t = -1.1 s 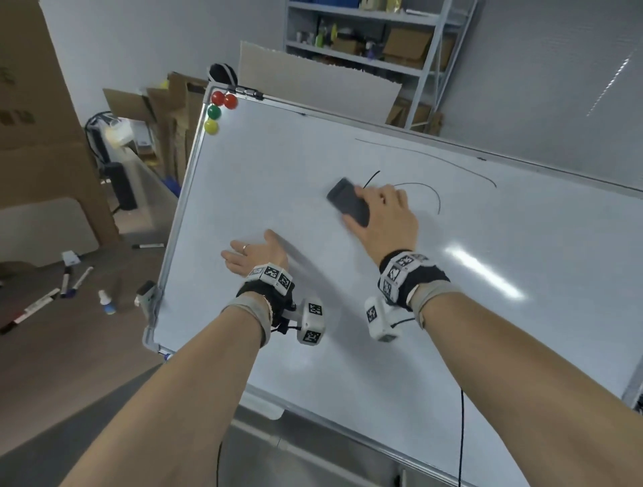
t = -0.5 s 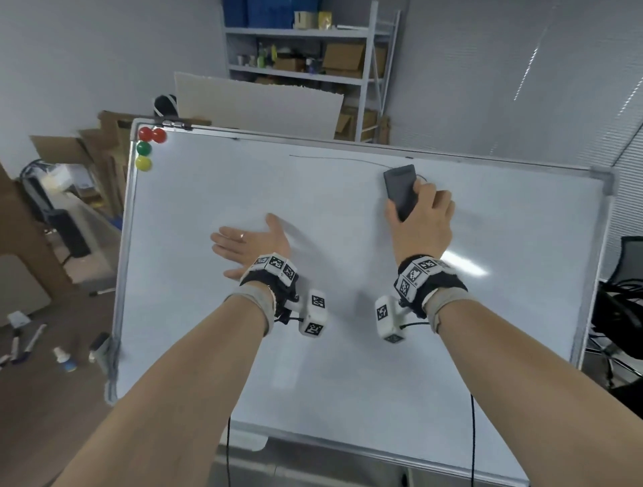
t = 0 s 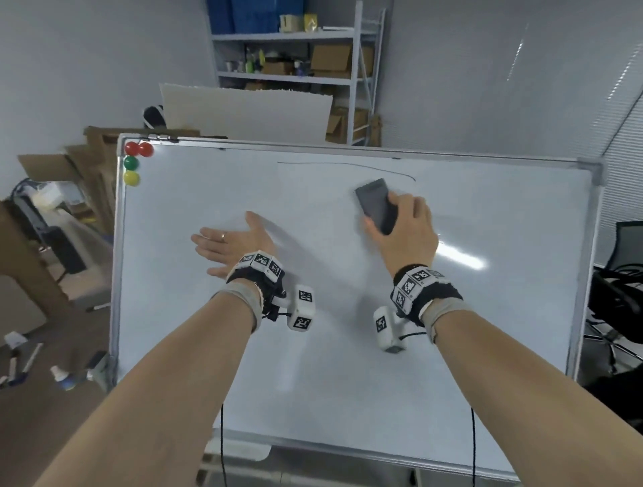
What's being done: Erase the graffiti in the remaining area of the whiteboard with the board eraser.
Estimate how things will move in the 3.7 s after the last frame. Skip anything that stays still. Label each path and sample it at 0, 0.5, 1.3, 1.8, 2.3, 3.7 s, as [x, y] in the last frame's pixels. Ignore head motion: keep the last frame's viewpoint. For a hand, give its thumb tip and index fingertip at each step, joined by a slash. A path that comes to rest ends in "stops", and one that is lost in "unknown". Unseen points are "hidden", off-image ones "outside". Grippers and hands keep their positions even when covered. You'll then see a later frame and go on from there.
dark grey board eraser: [378, 205] [338, 168] [258, 207] [278, 300] [324, 252] [206, 456]
left hand: [247, 214]/[202, 233] [229, 208]/[194, 225] [205, 234]/[187, 241] [205, 272]/[184, 267] [204, 330]/[185, 333] [178, 452]/[194, 457]
right hand: [366, 219]/[390, 204] [331, 182]/[350, 165] [261, 223]/[266, 197] [282, 316]/[283, 289] [323, 266]/[339, 245] [205, 460]/[215, 446]

